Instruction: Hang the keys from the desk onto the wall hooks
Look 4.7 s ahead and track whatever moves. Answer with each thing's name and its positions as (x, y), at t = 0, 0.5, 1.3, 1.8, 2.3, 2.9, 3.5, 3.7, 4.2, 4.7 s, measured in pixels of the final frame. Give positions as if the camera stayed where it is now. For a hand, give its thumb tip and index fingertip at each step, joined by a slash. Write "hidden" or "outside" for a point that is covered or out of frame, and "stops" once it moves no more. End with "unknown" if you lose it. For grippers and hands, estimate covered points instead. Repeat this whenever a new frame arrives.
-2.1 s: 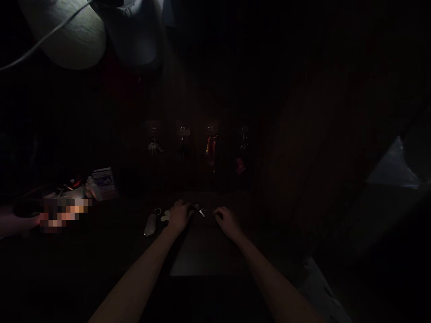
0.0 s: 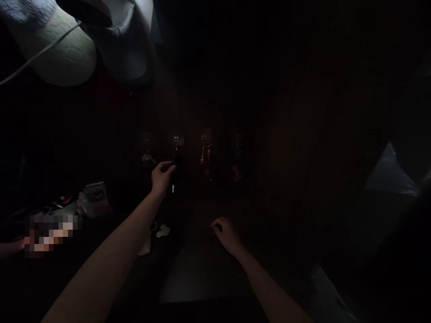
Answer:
small key with black head: (173, 180) (177, 163) (179, 164) (178, 160) stops
keychain with gray fob and white tags: (153, 236) (153, 236) (153, 236) (153, 236) (153, 236) (160, 238) (168, 239) (174, 240) (167, 239) (168, 236)
left hand: (175, 166)/(172, 163) (175, 153)/(173, 150) (176, 167)/(175, 160) (178, 192)/(178, 185) (160, 215)/(162, 210) unknown
right hand: (216, 228)/(210, 229) (216, 227)/(211, 228) (216, 227)/(211, 228) (216, 228)/(211, 228) (216, 227)/(211, 229) (215, 227)/(210, 229) (215, 228)/(210, 228) (215, 227)/(209, 227) (179, 235)/(178, 231) (180, 227)/(179, 228)

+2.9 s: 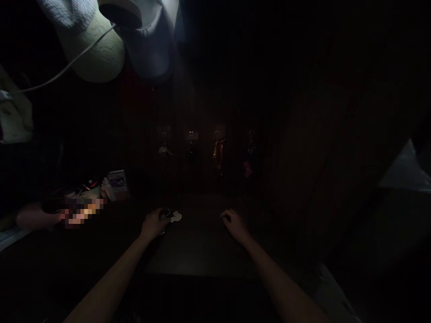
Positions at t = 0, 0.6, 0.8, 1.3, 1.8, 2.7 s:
keychain with gray fob and white tags: (176, 220) (182, 222) (188, 223) (183, 221) (183, 219) (194, 180)
right hand: (224, 218)/(220, 219) (224, 219)/(219, 219) (224, 218)/(218, 217) (191, 220)/(190, 217) (192, 214)/(191, 215) (202, 166)/(202, 169)

